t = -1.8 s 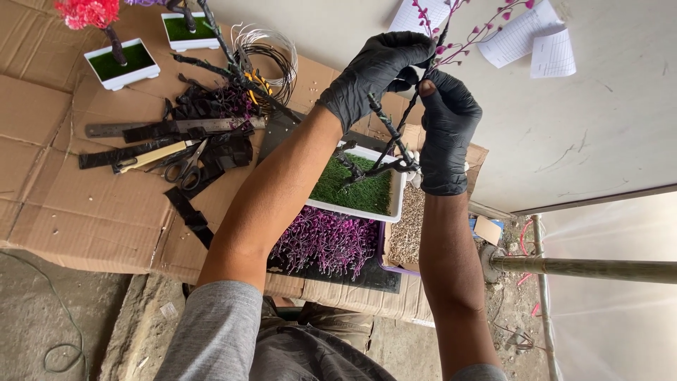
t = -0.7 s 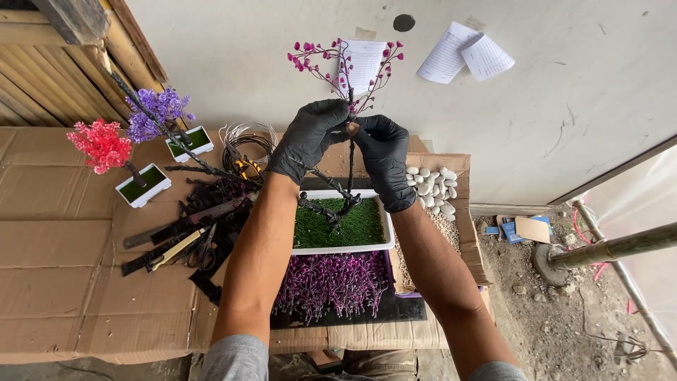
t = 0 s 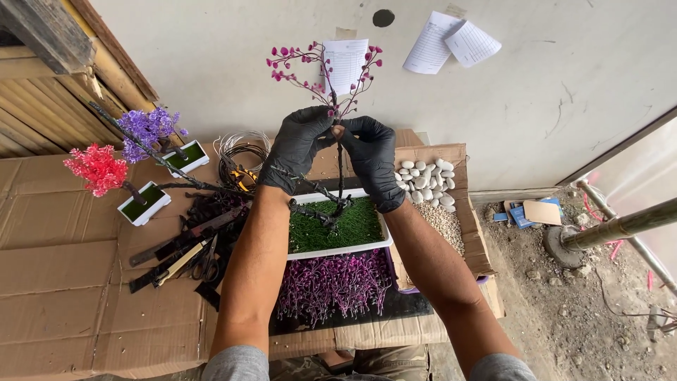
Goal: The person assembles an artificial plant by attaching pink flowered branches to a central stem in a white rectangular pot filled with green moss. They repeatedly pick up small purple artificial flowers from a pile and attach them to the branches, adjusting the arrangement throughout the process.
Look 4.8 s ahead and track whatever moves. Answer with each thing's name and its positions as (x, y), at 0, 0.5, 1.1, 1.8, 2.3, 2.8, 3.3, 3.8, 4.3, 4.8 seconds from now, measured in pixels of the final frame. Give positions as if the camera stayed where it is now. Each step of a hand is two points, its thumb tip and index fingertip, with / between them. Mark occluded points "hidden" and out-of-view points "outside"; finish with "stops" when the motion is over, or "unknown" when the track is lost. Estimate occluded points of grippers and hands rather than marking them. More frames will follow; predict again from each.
left hand: (331, 113)/(332, 110) (325, 112)/(325, 107) (326, 116)/(326, 109) (321, 116)/(322, 111) (327, 120)/(325, 115) (328, 126)/(327, 122) (257, 144)/(269, 129) (247, 321)/(249, 316) (273, 317)/(266, 317) (272, 279)/(264, 277)
right hand: (328, 127)/(335, 125) (324, 130)/(334, 126) (325, 128)/(334, 126) (334, 129)/(343, 122) (336, 121)/(331, 99) (347, 138)/(342, 121) (384, 174)/(379, 165) (370, 330)/(366, 321) (354, 340)/(353, 332) (350, 341)/(347, 333)

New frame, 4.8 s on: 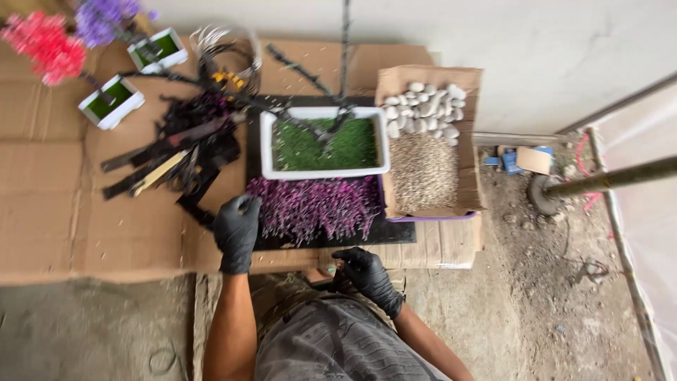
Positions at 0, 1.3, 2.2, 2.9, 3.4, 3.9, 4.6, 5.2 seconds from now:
left hand: (260, 199)/(252, 196) (266, 222)/(263, 220) (242, 232)/(244, 231) (300, 250)/(297, 241) (286, 233)/(282, 228) (285, 232)/(285, 229) (286, 233)/(282, 229) (270, 247)/(268, 242)
right hand: (337, 263)/(335, 255) (321, 252)/(319, 246) (279, 242)/(277, 233) (299, 244)/(298, 237) (304, 253)/(300, 252) (303, 239)/(298, 231) (298, 220)/(296, 229) (303, 233)/(308, 227)

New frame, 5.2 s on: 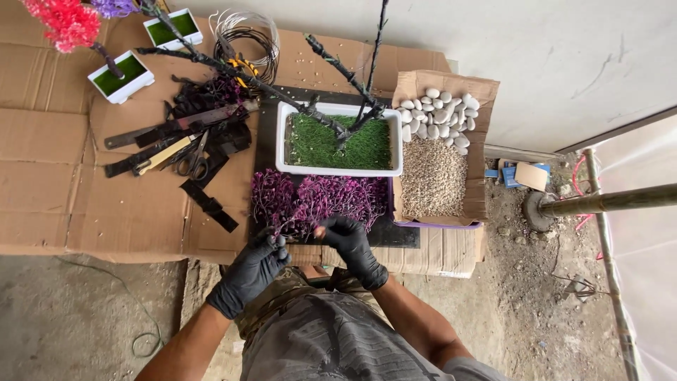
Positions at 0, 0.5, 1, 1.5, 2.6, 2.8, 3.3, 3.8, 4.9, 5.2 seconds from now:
pink flower sprig: hidden hidden (386, 185) (368, 196) (362, 197) (366, 197) (370, 191) (370, 189) outside outside
bunch of purple flower sprigs: (290, 220) (317, 236) (287, 208) (315, 203) (271, 192) (274, 190) (281, 196) (281, 196) hidden hidden
left hand: (276, 239)/(275, 235) (319, 265)/(321, 271) (291, 226)/(294, 226) (325, 228)/(329, 238) (276, 208)/(267, 206) (281, 205)/(267, 198) (336, 233)/(337, 225) (340, 222)/(337, 222) (349, 125)/(349, 99) (347, 89)/(344, 61)
right hand: (311, 229)/(317, 223) (343, 230)/(342, 226) (369, 210)/(369, 209) (341, 216)/(344, 213) (349, 223)/(348, 222) (352, 222)/(352, 220) (347, 218)/(346, 217) (346, 222)/(346, 219) (404, 35)/(400, 43) (395, 12)/(389, 17)

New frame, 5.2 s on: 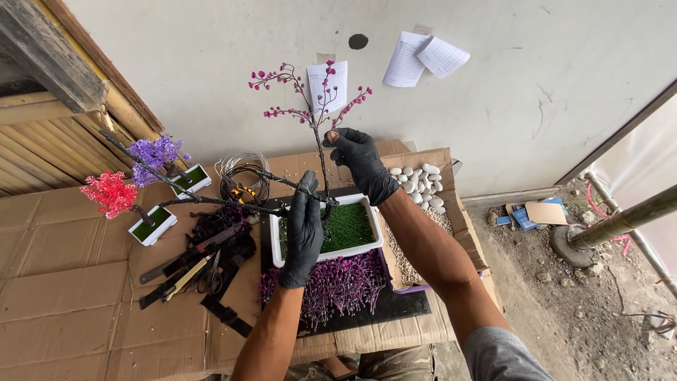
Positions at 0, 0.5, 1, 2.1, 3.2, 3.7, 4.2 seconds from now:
pink flower sprig: (351, 106) (348, 104) (342, 107) (338, 104) (344, 113) (334, 130) (334, 130)
left hand: (306, 191)/(302, 172) (322, 150)/(317, 144) (321, 154)/(321, 150) (319, 156)/(311, 149) (321, 160)/(309, 148) (322, 201)/(320, 183) (266, 337)/(264, 331)
right hand: (328, 133)/(327, 136) (328, 134)/(327, 135) (324, 134)/(324, 138) (321, 133)/(322, 137) (320, 144)/(322, 143) (372, 217)/(372, 217) (372, 350)/(368, 345)

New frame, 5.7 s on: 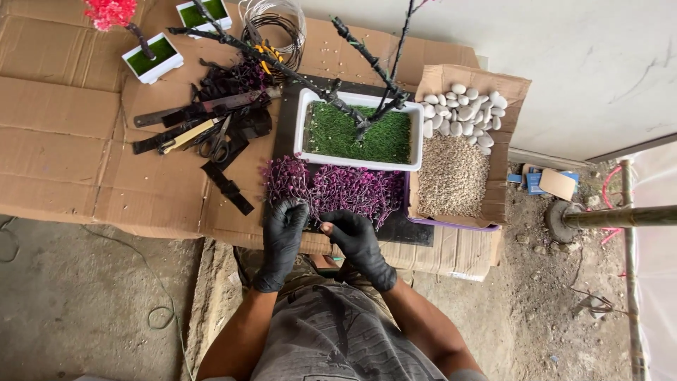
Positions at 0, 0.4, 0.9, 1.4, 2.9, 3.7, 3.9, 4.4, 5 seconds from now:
pink flower sprig with gray stem: (286, 185) (290, 185) (304, 194) (316, 199) (324, 219) (318, 197) (326, 196) (341, 201) (324, 193)
left hand: (308, 207)/(306, 203) (321, 216)/(314, 202) (335, 223)/(331, 210) (343, 221)/(335, 209) (306, 247)/(311, 239) (300, 222)/(302, 215) (332, 234)/(329, 221) (329, 231)/(332, 226) (320, 226)/(324, 224)
right hand: (320, 225)/(321, 218) (322, 214)/(324, 212) (333, 225)/(334, 217) (336, 223)/(339, 217) (382, 210)/(382, 208) (380, 222)/(377, 221) (341, 244)/(344, 238) (363, 222)/(364, 224) (391, 213)/(388, 218)

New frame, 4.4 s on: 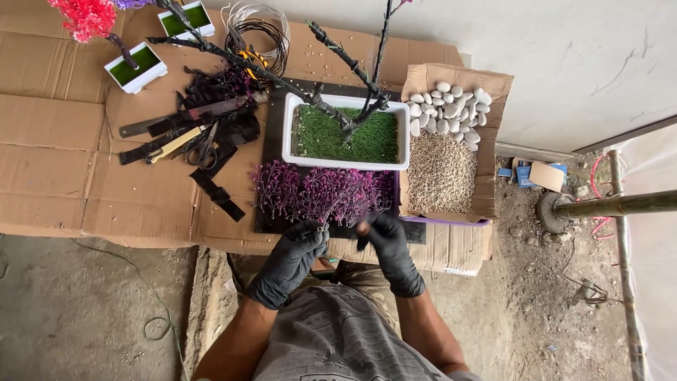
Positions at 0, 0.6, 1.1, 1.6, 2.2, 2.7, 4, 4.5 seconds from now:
pink flower sprig with gray stem: (332, 202) (315, 196) (310, 186) (302, 182) (303, 194) (319, 202) outside outside
pink flower sprig: hidden (354, 202) (406, 202) (375, 192) (379, 208) (382, 212) (408, 213) (428, 205)
left hand: (322, 233)/(324, 228) (312, 228)/(316, 226) (315, 218)/(317, 212) (325, 215)/(318, 206) (327, 227)/(329, 222) (349, 233)/(353, 230) (323, 9)/(321, 5) (356, 3)/outside
right hand: (355, 223)/(356, 225) (382, 212)/(379, 217) (365, 219)/(369, 224) (357, 223)/(361, 222) (345, 234)/(347, 234) (352, 236)/(351, 251) (376, 237)/(372, 243) (395, 225)/(397, 245)

